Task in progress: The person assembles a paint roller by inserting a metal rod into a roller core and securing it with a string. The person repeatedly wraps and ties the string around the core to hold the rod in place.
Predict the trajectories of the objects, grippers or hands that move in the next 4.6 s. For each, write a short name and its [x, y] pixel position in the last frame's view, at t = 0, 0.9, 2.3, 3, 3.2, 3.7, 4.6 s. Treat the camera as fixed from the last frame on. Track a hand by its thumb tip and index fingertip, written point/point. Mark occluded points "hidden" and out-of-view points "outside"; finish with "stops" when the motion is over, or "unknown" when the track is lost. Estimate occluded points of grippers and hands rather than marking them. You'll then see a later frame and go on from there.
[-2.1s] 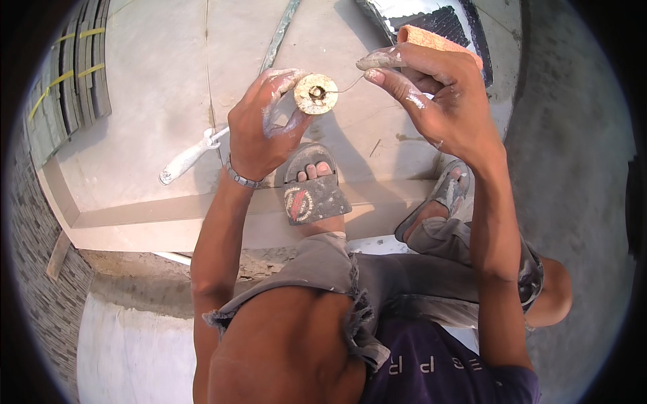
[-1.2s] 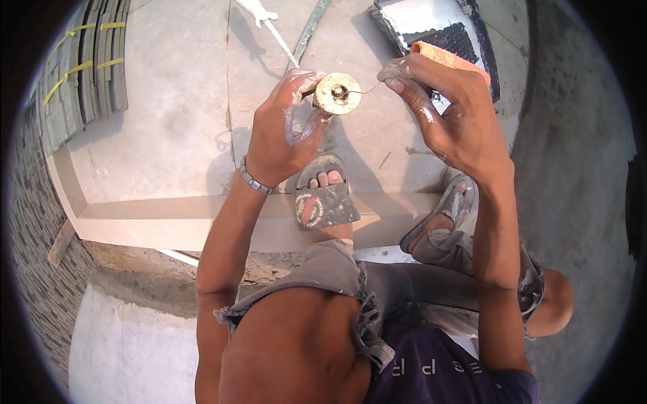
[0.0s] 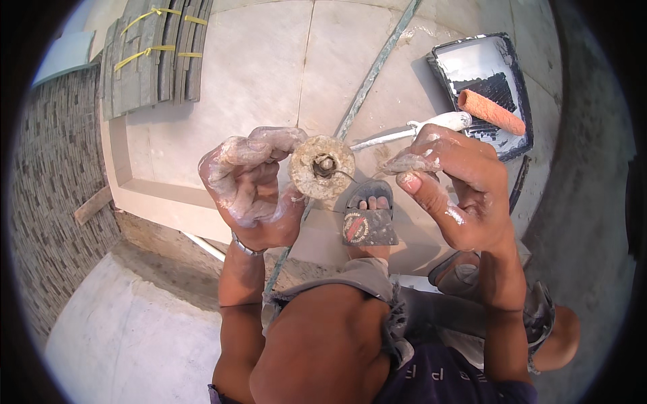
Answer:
paint roller frame with white handle: [321, 162] [335, 141] [397, 146] [386, 134] [343, 132] [355, 187] [353, 196]
thin tie wire: [356, 181] [362, 169] [426, 175] [389, 179] [360, 172] [355, 241] [354, 214]
left hand: [304, 189]/[238, 143] [328, 156]/[294, 127] [391, 150]/[370, 132] [369, 147]/[353, 113] [328, 145]/[324, 106] [339, 177]/[362, 125] [340, 192]/[375, 135]
right hand: [406, 180]/[412, 175] [367, 199]/[369, 141] [440, 182]/[444, 160] [406, 200]/[413, 177] [440, 188]/[451, 176] [373, 187]/[342, 160] [382, 201]/[347, 169]

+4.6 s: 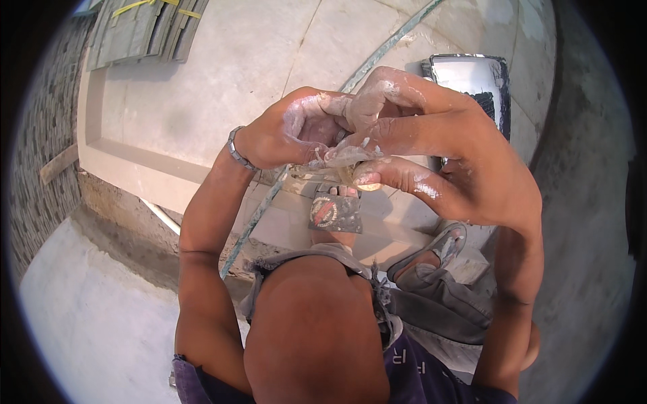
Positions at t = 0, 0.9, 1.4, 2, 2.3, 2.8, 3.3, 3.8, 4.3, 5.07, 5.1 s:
paint roller frame with white handle: [339, 174] [312, 154] [310, 154] [292, 133] [294, 136] [325, 153] [345, 125] [327, 166] [379, 114] [401, 137] [402, 137]
thin tie wire: [349, 187] [343, 170] [350, 163] [364, 149] [388, 164] hidden hidden hidden hidden hidden hidden
left hand: [328, 166]/[369, 118] [268, 161]/[303, 118] [278, 171]/[304, 124] [264, 155]/[262, 102] [272, 162]/[266, 106] [304, 183]/[264, 137] [334, 142]/[288, 139] [321, 174]/[264, 136] [364, 137]/[352, 110] [399, 157]/[383, 119] [398, 159]/[381, 115]
right hand: [377, 178]/[351, 139] [396, 155]/[397, 137] [369, 191]/[361, 158] [380, 233]/[409, 200] [433, 194]/[444, 150] [377, 196]/[387, 156] [376, 132]/[381, 127] [435, 173]/[442, 163] [426, 115]/[430, 102] [455, 187]/[449, 155] [460, 191]/[451, 155]

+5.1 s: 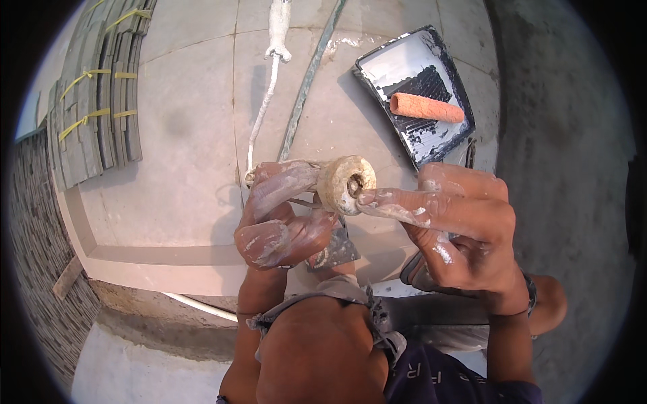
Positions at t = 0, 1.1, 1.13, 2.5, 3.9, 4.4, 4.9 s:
paint roller frame with white handle: [334, 182] [322, 118] [325, 120] [369, 130] [369, 147] [359, 151] [358, 146]
left hand: [342, 200]/[302, 176] [337, 128]/[314, 133] [341, 128]/[319, 132] [367, 146]/[362, 120] [362, 164]/[362, 136] [350, 160]/[347, 138] [353, 168]/[347, 139]
right hand: [404, 219]/[376, 195] [338, 150]/[334, 127] [342, 151]/[338, 128] [404, 152]/[398, 137] [400, 159]/[394, 150] [395, 177]/[392, 167] [400, 185]/[398, 178]

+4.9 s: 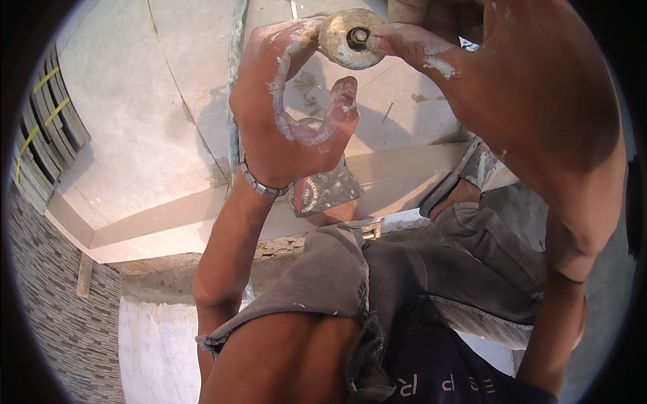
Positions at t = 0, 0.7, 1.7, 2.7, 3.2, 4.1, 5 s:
paint roller frame with white handle: [344, 37] [309, 45] [337, 52] [325, 49] [326, 53] [328, 53] [333, 52]
thin tie wire: hidden hidden [401, 73] hidden hidden [476, 115] [533, 74]
small metal nail: [387, 112] hidden hidden [350, 65] [349, 64] [347, 73] [401, 113]
left hand: [340, 77]/[318, 27] [312, 66]/[297, 44] [332, 78]/[308, 30] [326, 72]/[301, 29] [329, 76]/[307, 35] [334, 75]/[308, 39] [339, 76]/[313, 41]
right hand: [440, 125]/[434, 109] [426, 104]/[435, 90] [401, 121]/[386, 108] [375, 104]/[372, 74] [370, 99]/[368, 69] [373, 115]/[365, 83] [379, 119]/[366, 82]

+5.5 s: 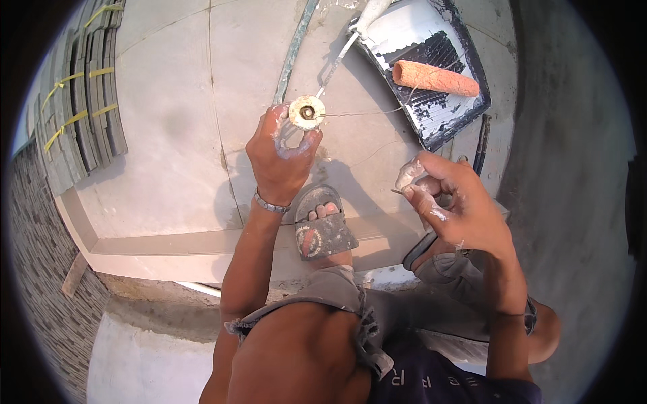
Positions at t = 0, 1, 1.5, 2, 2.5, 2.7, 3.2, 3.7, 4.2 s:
paint roller frame with white handle: [307, 110] [338, 111] [346, 114] [372, 118] [372, 110] [377, 114] [369, 115] [371, 120] [376, 107]
thin tie wire: [379, 112] hidden hidden hidden [397, 118] [395, 120] [391, 125] [479, 71] [467, 155]
small metal nail: [398, 192] [365, 171] stops
left hand: [314, 131]/[293, 110] [337, 131]/[327, 104] [339, 130]/[337, 107] [357, 129]/[357, 107] [358, 130]/[358, 108] [362, 126]/[361, 105] [359, 126]/[354, 104] [357, 131]/[355, 109] [369, 124]/[360, 102]
right hand: [407, 189]/[406, 181] [388, 103]/[386, 99] [377, 121]/[374, 118] [392, 121]/[408, 126] [413, 117]/[414, 108] [399, 133]/[398, 124] [397, 130]/[400, 138] [407, 110]/[398, 103] [393, 160]/[383, 137]

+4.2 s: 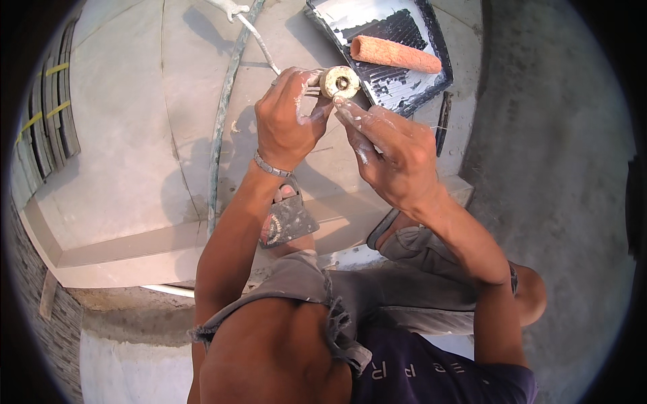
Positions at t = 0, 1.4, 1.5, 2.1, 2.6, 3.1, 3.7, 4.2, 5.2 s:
paint roller frame with white handle: [334, 82] [330, 70] [330, 70] [290, 90] [296, 101] [270, 99] [296, 105] [310, 97] [306, 95]
thin tie wire: [435, 126] [481, 89] [488, 79] [315, 95] hidden hidden [308, 111] [306, 89] [303, 48]
left hand: [327, 100]/[317, 76] [324, 89]/[316, 64] [321, 92]/[314, 66] [296, 106]/[262, 94] [299, 115]/[285, 105] [278, 117]/[276, 106] [298, 115]/[270, 98] [305, 108]/[296, 83] [308, 76]/[314, 38]
right hand: [354, 134]/[342, 110] [381, 111]/[368, 97] [386, 107]/[373, 93] [372, 100]/[365, 110] [344, 88]/[345, 92] [334, 80]/[344, 82] [368, 91]/[363, 100] [320, 76]/[316, 70] [285, 113]/[323, 85]

